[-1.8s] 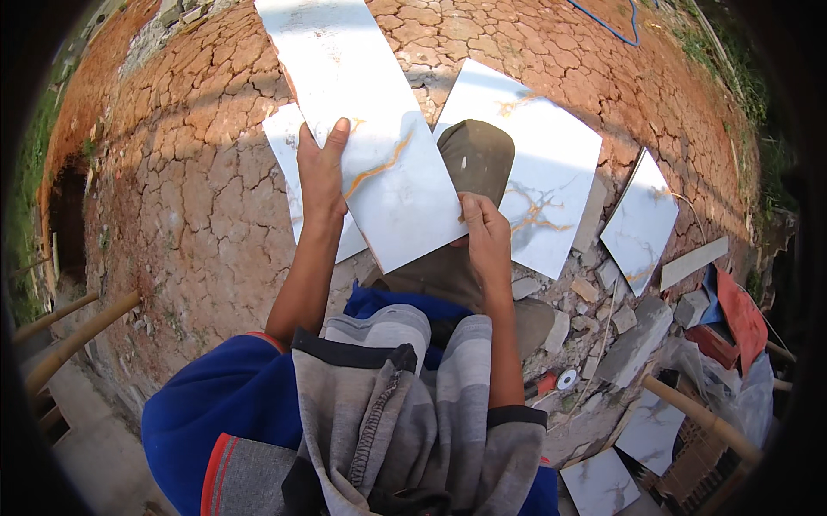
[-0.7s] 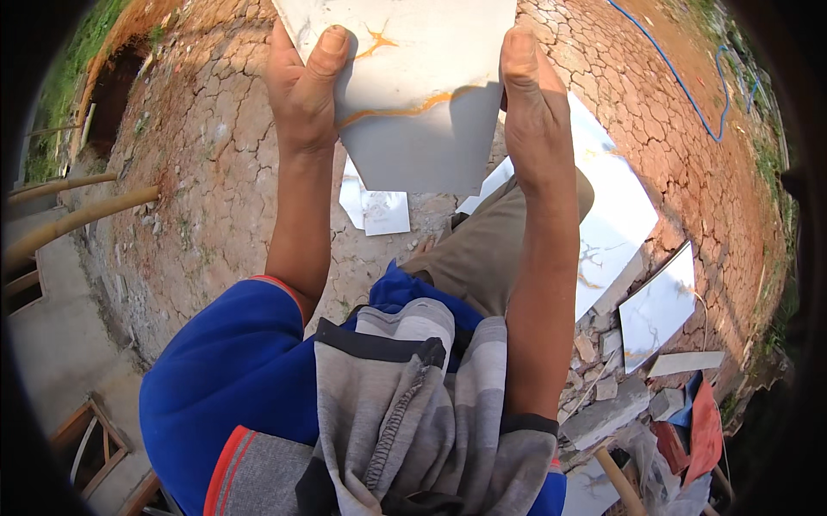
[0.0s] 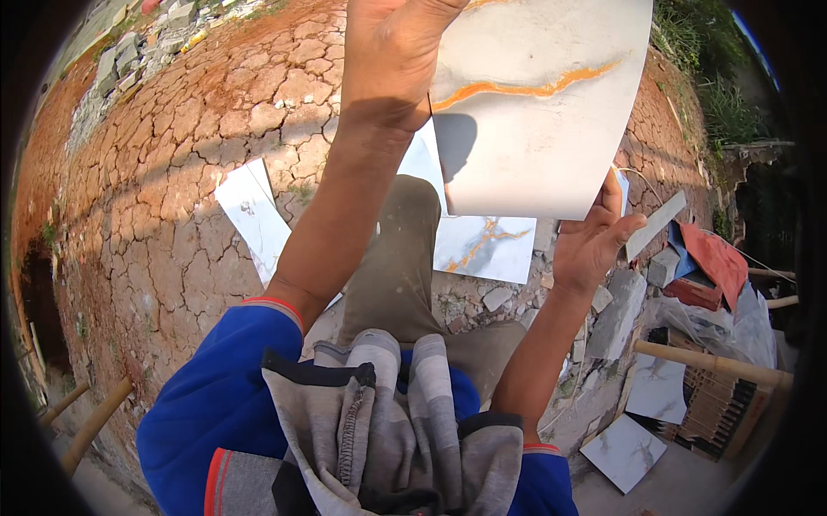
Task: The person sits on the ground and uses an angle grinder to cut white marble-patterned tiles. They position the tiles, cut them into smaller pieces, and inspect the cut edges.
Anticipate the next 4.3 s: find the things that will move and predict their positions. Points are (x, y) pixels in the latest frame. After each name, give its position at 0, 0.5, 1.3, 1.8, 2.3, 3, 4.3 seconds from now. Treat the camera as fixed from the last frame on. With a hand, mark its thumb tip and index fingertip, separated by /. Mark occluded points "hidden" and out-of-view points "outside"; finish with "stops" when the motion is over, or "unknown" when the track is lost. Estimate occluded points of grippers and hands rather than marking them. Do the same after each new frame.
long white marble-patterned tile strip: (536, 52) (498, 164) (445, 214) (442, 211) (454, 191) (457, 188) (456, 195)
left hand: (447, 11)/outside (477, 126)/(480, 122) (468, 110)/(455, 116) (456, 111)/(441, 118) (486, 109)/(470, 107) (483, 109)/(468, 103) (477, 99)/(460, 95)
right hand: (644, 222)/(600, 161) (511, 261)/(504, 270) (471, 268)/(459, 291) (463, 292)/(456, 301) (452, 275)/(449, 275) (453, 275)/(453, 276) (473, 280)/(466, 281)

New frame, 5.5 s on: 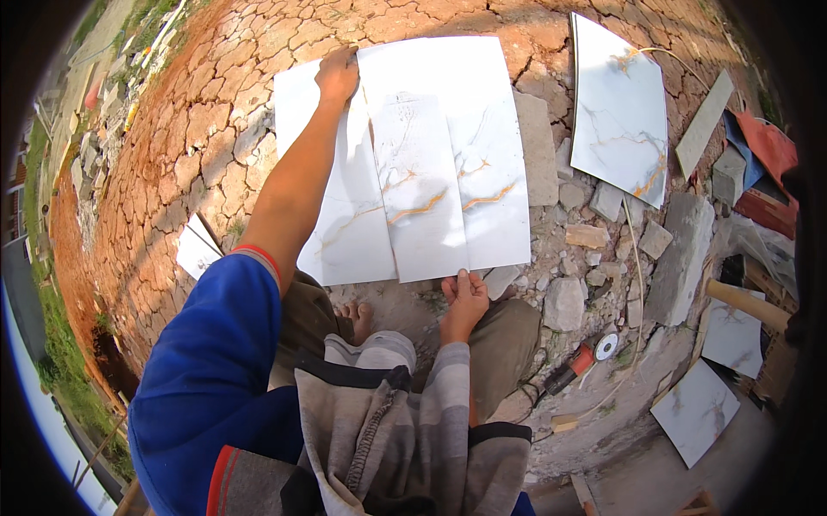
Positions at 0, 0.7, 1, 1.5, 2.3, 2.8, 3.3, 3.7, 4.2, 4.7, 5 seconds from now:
left hand: (353, 61)/(355, 48) (352, 58)/(352, 44) (351, 58)/(350, 44) (347, 53)/(344, 42) (344, 55)/(340, 44) (345, 54)/(342, 42) (350, 59)/(349, 44) (350, 57)/(349, 44) (347, 56)/(347, 43) (368, 128)/(371, 125) (504, 333)/(502, 316)
right hand: (464, 272)/(467, 275) (458, 271)/(459, 273) (457, 272)/(459, 274) (453, 270)/(456, 271) (457, 271)/(457, 272) (459, 271)/(457, 271) (460, 271)/(458, 272) (460, 271)/(458, 271) (458, 268)/(455, 268) (560, 355)/(582, 364) (563, 354)/(590, 360)

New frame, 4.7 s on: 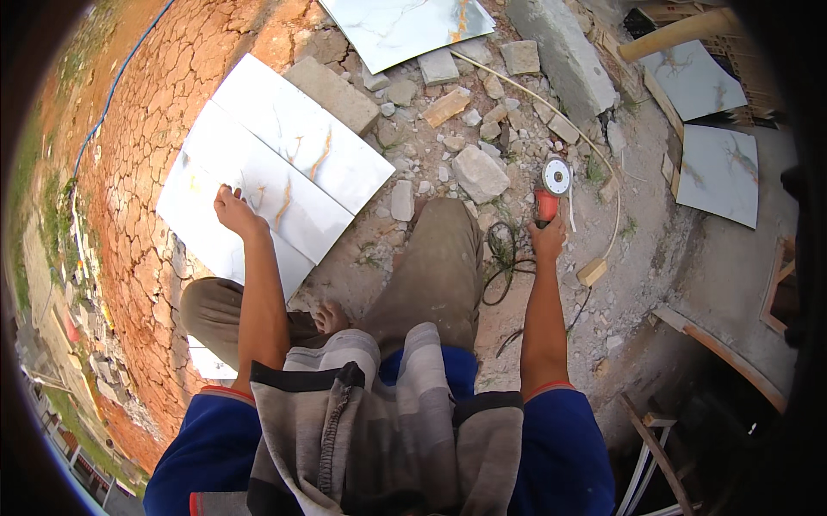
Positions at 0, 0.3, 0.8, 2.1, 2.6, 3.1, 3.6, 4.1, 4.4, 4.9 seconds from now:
red and black angle grinder: (548, 204) (549, 203) (502, 241) (307, 281) (307, 241) (281, 124) (202, 117) stops
left hand: (223, 189)/(227, 185) (416, 241)/(412, 230) (467, 310)/(434, 243) (371, 332)/(344, 296) (376, 326)/(385, 272) (276, 198)/(244, 150) (278, 208)/(245, 157) stops
right hand: (532, 218)/(559, 211) (533, 215)/(566, 202) (503, 241)/(495, 199) (329, 255)/(319, 256) (332, 294)/(333, 256) (313, 171)/(331, 131) (223, 148)/(239, 122) stops

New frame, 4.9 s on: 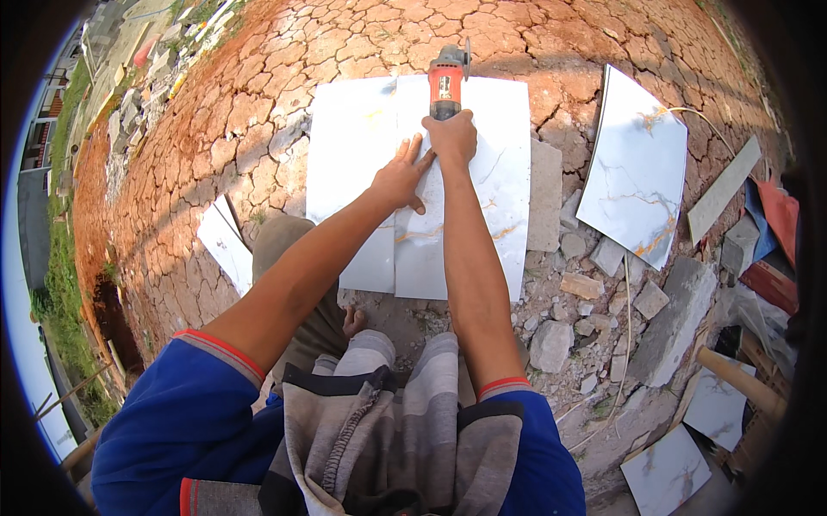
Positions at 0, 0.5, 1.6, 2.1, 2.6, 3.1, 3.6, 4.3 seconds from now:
red and black angle grinder: (446, 85) (446, 85) (446, 105) (446, 118) (447, 134) (445, 139) (446, 153) (445, 176)
left hand: (412, 215)/(435, 149) (414, 214)/(435, 151) (420, 208)/(420, 161) (421, 206)/(422, 156) (420, 207)/(415, 162) stops
right hand: (425, 122)/(458, 121) (426, 123)/(458, 121) (425, 143)/(458, 142) (425, 160)/(459, 156) (423, 174)/(457, 172) (423, 181)/(456, 178) (426, 196)/(457, 192) (424, 216)/(457, 214)

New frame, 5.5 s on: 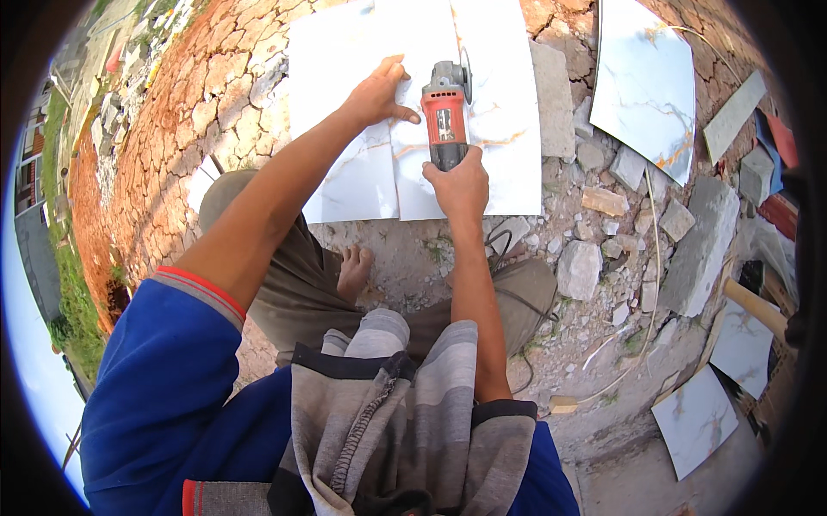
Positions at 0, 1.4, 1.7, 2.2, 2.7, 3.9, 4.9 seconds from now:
red and black angle grinder: (446, 120) (447, 152) (449, 163) (449, 179) (447, 186) (450, 216) (452, 238)
right hand: (427, 168)/(463, 158) (430, 197)/(463, 184) (431, 208)/(466, 192) (433, 223)/(469, 206) (431, 233)/(467, 217) (435, 262)/(468, 250) (436, 279)/(468, 268)

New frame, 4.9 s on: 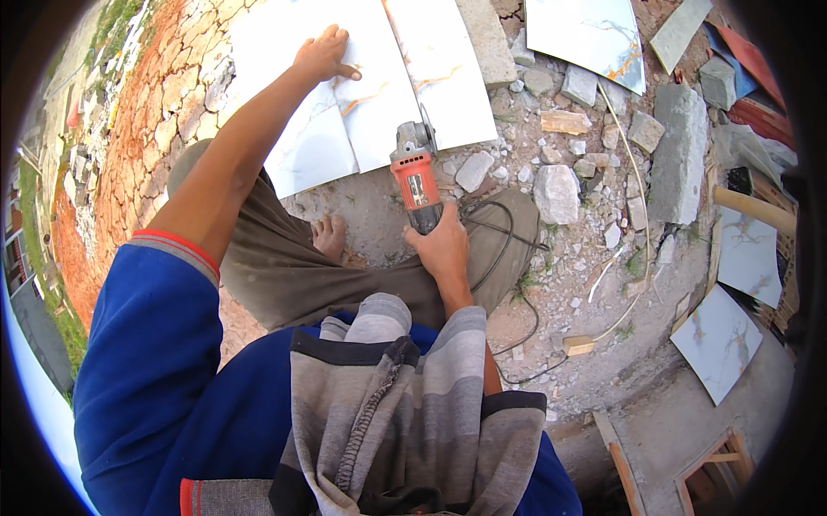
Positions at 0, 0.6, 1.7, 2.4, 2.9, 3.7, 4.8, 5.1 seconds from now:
red and black angle grinder: (416, 183) (419, 189) outside outside outside outside (363, 19) (371, 27)
left hand: (355, 81)/(343, 40) (356, 79)/(345, 38) (362, 98)/(336, 38) (362, 98)/(338, 39) unknown
right hand: (409, 227)/(440, 211) (412, 235)/(443, 215) (344, 15)/(376, 4) (344, 12)/(377, 1) (343, 13)/(377, 4) (344, 27)/(381, 16) (356, 62)/(389, 49) (358, 70)/(396, 58)

